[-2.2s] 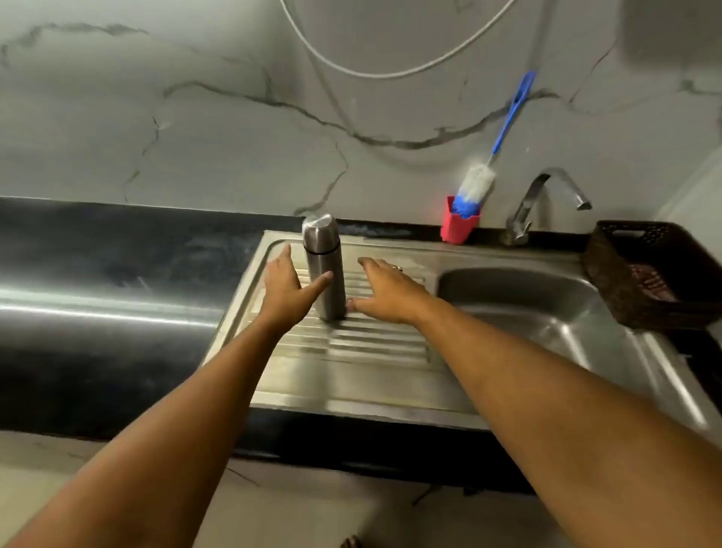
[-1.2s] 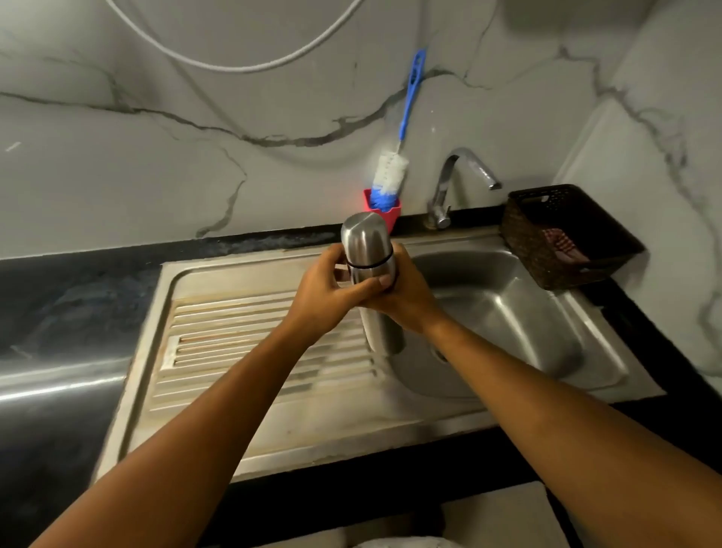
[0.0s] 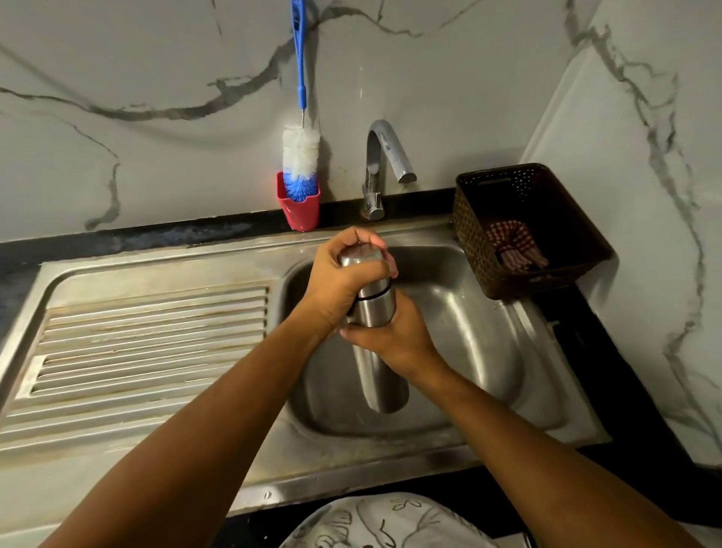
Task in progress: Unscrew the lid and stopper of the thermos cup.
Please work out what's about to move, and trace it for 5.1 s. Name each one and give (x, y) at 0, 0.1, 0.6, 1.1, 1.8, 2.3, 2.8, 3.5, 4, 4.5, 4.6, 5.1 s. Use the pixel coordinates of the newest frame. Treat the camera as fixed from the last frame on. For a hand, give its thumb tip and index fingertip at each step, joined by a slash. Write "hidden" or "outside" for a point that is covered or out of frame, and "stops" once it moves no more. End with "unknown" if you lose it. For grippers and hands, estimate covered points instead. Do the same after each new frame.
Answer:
steel thermos body: (380, 350) (382, 339) (379, 352) (392, 338) (389, 344) (390, 347) (363, 345) (358, 350) (375, 344) stops
steel thermos lid: (365, 268) (362, 265) (363, 267) (375, 258) (368, 266) (357, 276) (246, 321) (226, 386) (223, 386) stops
black thermos stopper: hidden hidden hidden hidden hidden hidden (333, 278) (333, 279) (354, 257) (366, 255) (359, 253) (357, 248)
left hand: (390, 266)/(381, 249) (386, 259)/(367, 245) (389, 266)/(388, 230) (395, 256)/(374, 221) (383, 281)/(360, 224) (364, 301)/(360, 252) (274, 343)/(255, 293) (261, 402)/(224, 346) (384, 271)/(373, 224) (397, 262)/(383, 241) (391, 251)/(370, 241) (392, 265)/(389, 242)
right hand: (341, 329)/(357, 288) (341, 326)/(364, 282) (348, 333)/(352, 295) (356, 317)/(371, 277) (351, 327)/(367, 287) (347, 332)/(363, 290) (322, 343)/(341, 304) (321, 345)/(337, 306) (342, 331)/(350, 285) (341, 327)/(366, 280) (340, 322)/(366, 280) (344, 327)/(349, 287)

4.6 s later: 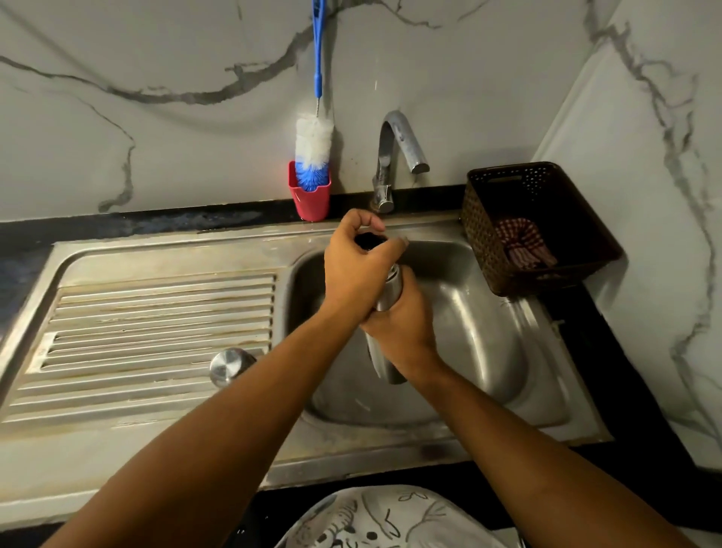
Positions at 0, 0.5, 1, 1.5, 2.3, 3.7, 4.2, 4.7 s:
steel thermos body: (386, 328) (384, 331) (393, 332) (390, 334) (386, 326) (383, 320) (372, 312) (371, 315)
black thermos stopper: (370, 241) (369, 236) (368, 243) (369, 242) (365, 239) (265, 267) (228, 323) (224, 324)
left hand: (402, 241)/(382, 230) (403, 253)/(400, 231) (400, 251)/(395, 222) (408, 240)/(386, 236) (398, 243)/(382, 229) (279, 287)/(268, 255) (227, 344)/(237, 310) (216, 328)/(234, 285)
right hand: (348, 310)/(376, 270) (352, 314)/(358, 276) (361, 319)/(364, 277) (352, 313)/(372, 275) (348, 311)/(363, 266) (350, 324)/(365, 289) (342, 315)/(353, 283) (340, 317)/(354, 286)

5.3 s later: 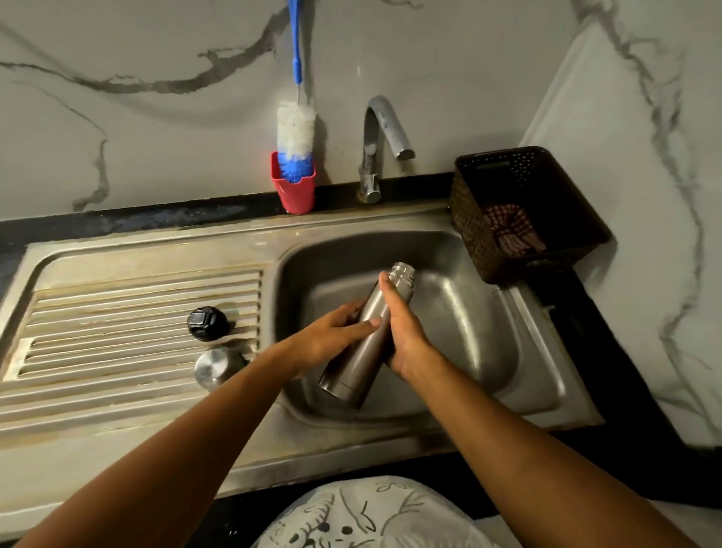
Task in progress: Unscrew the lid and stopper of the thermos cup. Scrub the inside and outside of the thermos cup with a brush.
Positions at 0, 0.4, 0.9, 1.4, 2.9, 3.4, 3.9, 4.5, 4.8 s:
steel thermos body: (367, 338) (371, 356) (367, 352) (371, 345) (244, 175) (239, 169) (234, 166) (240, 169) (242, 169)
blue and white bottle brush: (298, 96) (298, 96) (298, 96) (298, 96) (297, 87) (307, 102) (306, 103) (315, 122) (317, 94)
left hand: (378, 320)/(371, 302) (386, 327)/(378, 319) (392, 309)/(382, 327) (396, 300)/(385, 321) (261, 176)/(236, 148) (258, 163)/(229, 142) (254, 160)/(225, 139) (259, 165)/(231, 144) (262, 165)/(233, 142)
right hand: (373, 274)/(361, 305) (386, 292)/(363, 324) (396, 294)/(370, 328) (402, 282)/(373, 320) (292, 71)/(292, 76) (295, 83)/(291, 85) (294, 109)/(288, 99) (306, 134)/(301, 121) (307, 77)/(304, 77)

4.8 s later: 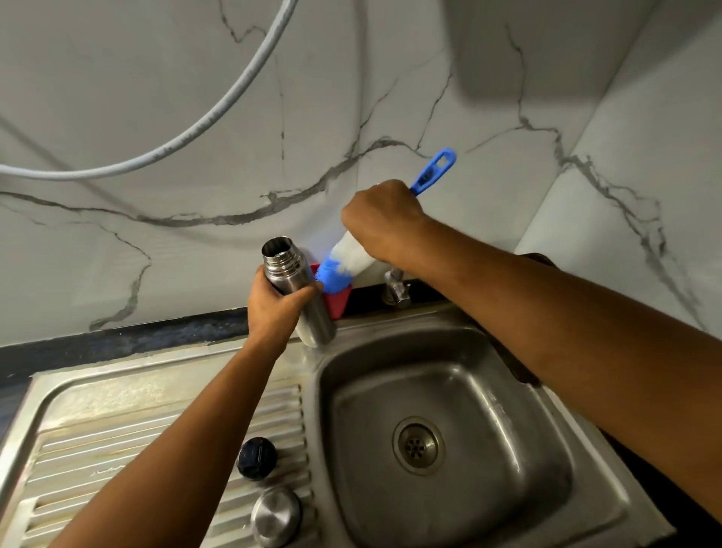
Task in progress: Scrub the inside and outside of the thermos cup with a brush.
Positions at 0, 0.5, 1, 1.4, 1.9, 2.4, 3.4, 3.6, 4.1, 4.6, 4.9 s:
steel thermos body: (299, 293) (343, 328) (392, 421) (402, 409) (427, 434) (449, 442) (403, 414) (401, 416) (419, 423) (418, 429) (424, 426)
blue and white bottle brush: (375, 230) (476, 331) (527, 410) (570, 423) (598, 429) (541, 453) (485, 488) (474, 485) (473, 506) (469, 513) (471, 515)
left hand: (319, 290)/(289, 268) (369, 322)/(332, 292) (419, 408)/(382, 385) (428, 431)/(401, 394) (450, 456)/(438, 419) (476, 469)/(457, 422) (438, 411)/(402, 415) (430, 411)/(400, 415) (439, 421)/(414, 422) (440, 422)/(416, 422) (445, 425)/(421, 427)
right hand: (376, 224)/(370, 222) (480, 342)/(484, 344) (529, 412)/(529, 419) (570, 422)/(581, 437) (599, 428)/(608, 435) (577, 436)/(567, 434) (509, 502)/(504, 506) (492, 509)/(491, 528) (473, 501)/(462, 523) (469, 508)/(458, 533) (469, 507)/(457, 529)

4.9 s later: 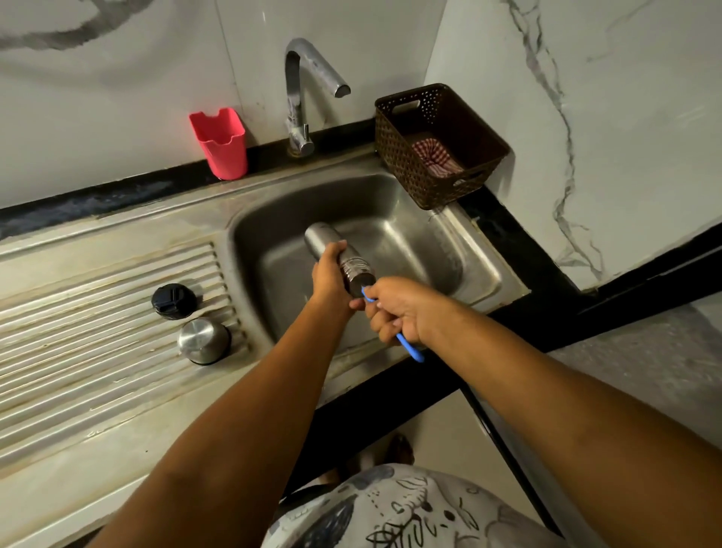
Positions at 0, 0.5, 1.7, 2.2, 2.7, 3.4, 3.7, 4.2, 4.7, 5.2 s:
steel thermos body: (338, 256) (334, 267) (331, 261) (343, 261) (336, 256) (342, 266) (347, 261) (341, 266) (320, 272) (333, 274)
blue and white bottle brush: (370, 299) (371, 293) (373, 290) (379, 287) (376, 282) (374, 297) (375, 293) (373, 300) (365, 306) (376, 302)
left hand: (352, 247)/(339, 263) (351, 252)/(333, 268) (339, 236)/(314, 255) (355, 241)/(320, 258) (345, 234)/(316, 253) (357, 240)/(339, 260) (350, 241)/(362, 262) (344, 246)/(358, 266) (326, 249)/(303, 268) (343, 254)/(305, 271)
right hand: (369, 295)/(356, 307) (372, 295)/(371, 307) (389, 304)/(390, 302) (398, 296)/(391, 281) (405, 292)/(397, 283) (378, 304)/(375, 316) (372, 293)/(364, 307) (372, 303)/(361, 317) (388, 312)/(385, 311) (403, 313)/(393, 308)

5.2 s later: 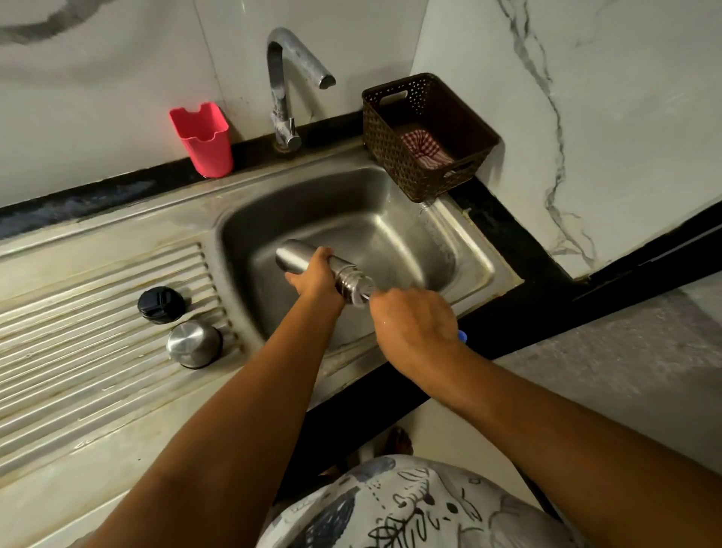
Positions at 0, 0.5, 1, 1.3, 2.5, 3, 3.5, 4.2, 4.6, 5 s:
steel thermos body: (324, 270) (334, 274) (316, 253) (326, 254) (326, 265) (313, 264) (318, 267) (316, 255) (319, 254) (324, 262)
left hand: (333, 250)/(295, 269) (342, 249)/(314, 266) (321, 233)/(337, 250) (325, 234)/(345, 248) (332, 242)/(314, 259) (325, 244)/(288, 268) (326, 245)/(303, 264) (327, 237)/(342, 256) (334, 234)/(318, 255) (332, 240)/(305, 261)
right hand: (395, 307)/(385, 303) (384, 306)/(384, 303) (367, 304)/(355, 320) (359, 295)/(346, 306) (391, 299)/(379, 289) (397, 302)/(387, 294) (376, 305)/(372, 320) (363, 298)/(349, 308) (377, 303)/(382, 326) (406, 300)/(398, 295)

